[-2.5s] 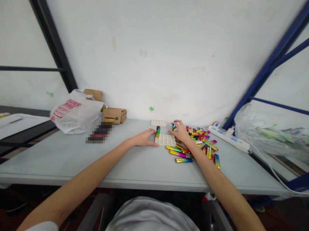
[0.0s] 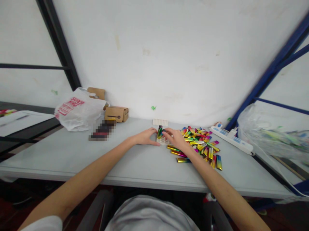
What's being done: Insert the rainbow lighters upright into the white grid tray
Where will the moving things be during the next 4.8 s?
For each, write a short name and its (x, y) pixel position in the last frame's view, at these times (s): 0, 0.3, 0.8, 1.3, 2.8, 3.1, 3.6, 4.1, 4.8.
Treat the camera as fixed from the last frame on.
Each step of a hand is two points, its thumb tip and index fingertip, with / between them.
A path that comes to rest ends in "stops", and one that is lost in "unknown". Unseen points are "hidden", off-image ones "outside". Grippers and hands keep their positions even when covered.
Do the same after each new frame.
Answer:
red and gold lighter: hidden hidden hidden (187, 129) (176, 129) (171, 130) (162, 136) (160, 137) (160, 135)
right hand: (162, 131)/(162, 134) (161, 133)/(162, 133) (174, 127)/(173, 129) (184, 130)/(184, 126) (170, 127)/(174, 133) (166, 129)/(168, 134) (161, 134)/(165, 139) (159, 135)/(162, 137) (167, 141)/(170, 143)

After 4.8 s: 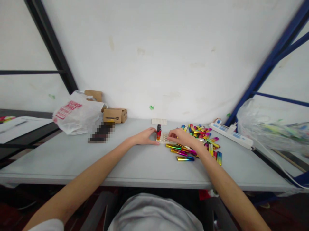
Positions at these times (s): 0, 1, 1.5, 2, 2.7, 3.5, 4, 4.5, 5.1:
green and gold lighter: (173, 146) (169, 135) (176, 126) (174, 125) (176, 129) (174, 130) (167, 135) (161, 136) (160, 137)
right hand: (166, 140)/(169, 141) (168, 138)/(167, 137) (174, 122)/(177, 129) (170, 124)/(169, 126) (171, 128)/(176, 134) (168, 128)/(171, 133) (163, 131)/(169, 138) (159, 137)/(161, 138) (158, 138)/(160, 139)

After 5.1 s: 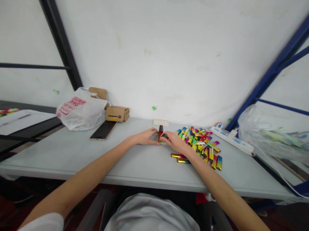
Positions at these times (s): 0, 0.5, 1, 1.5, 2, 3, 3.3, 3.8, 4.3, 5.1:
magenta and gold lighter: (179, 155) (179, 155) (180, 155) (173, 142) (176, 134) (174, 133) (174, 130) (177, 132) (176, 130) (166, 131)
right hand: (160, 138)/(161, 139) (159, 139)/(163, 141) (174, 157)/(175, 153) (170, 139)/(171, 139) (168, 132)/(172, 133) (171, 128)/(172, 135) (169, 128)/(171, 135) (171, 129)/(176, 137) (170, 127)/(172, 134) (165, 131)/(166, 133)

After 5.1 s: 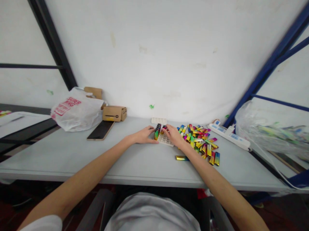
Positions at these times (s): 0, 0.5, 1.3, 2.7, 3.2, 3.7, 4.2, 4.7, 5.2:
blue and gold lighter: (182, 128) (182, 128) (180, 129) (173, 130) (173, 130) (168, 133) (163, 132) stops
right hand: (163, 129)/(164, 131) (164, 133)/(163, 132) (178, 129)/(179, 128) (172, 122)/(175, 134) (172, 122)/(174, 133) (164, 129)/(166, 132) (164, 131)/(163, 132) (163, 129)/(163, 129) (162, 132)/(164, 133)

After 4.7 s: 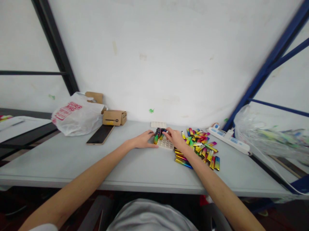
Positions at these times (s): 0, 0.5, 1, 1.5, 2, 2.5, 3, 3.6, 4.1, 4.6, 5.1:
silver and gold lighter: (183, 135) (183, 135) (183, 133) (179, 128) (172, 131) (170, 134) (168, 134) (163, 137) stops
right hand: (163, 133)/(163, 133) (162, 136)/(164, 136) (182, 134)/(183, 130) (177, 130)/(176, 125) (168, 129)/(168, 134) (166, 133)/(171, 140) (166, 131)/(168, 138) (164, 134)/(164, 139) (164, 133)/(166, 139) (173, 133)/(176, 132) (173, 132)/(171, 131)

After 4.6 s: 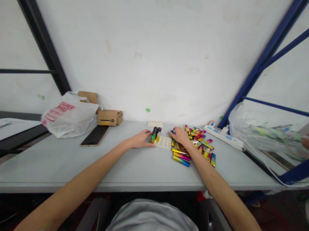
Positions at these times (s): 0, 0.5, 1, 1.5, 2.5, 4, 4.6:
blue and gold lighter: (172, 132) (171, 129) (172, 129) (173, 129) (171, 131) (158, 138) (158, 138)
right hand: (170, 132)/(174, 131) (170, 131)/(169, 130) (169, 128)/(169, 127) (167, 126)/(171, 135) (166, 129)/(170, 136) (172, 134)/(174, 131) (171, 137)/(171, 137)

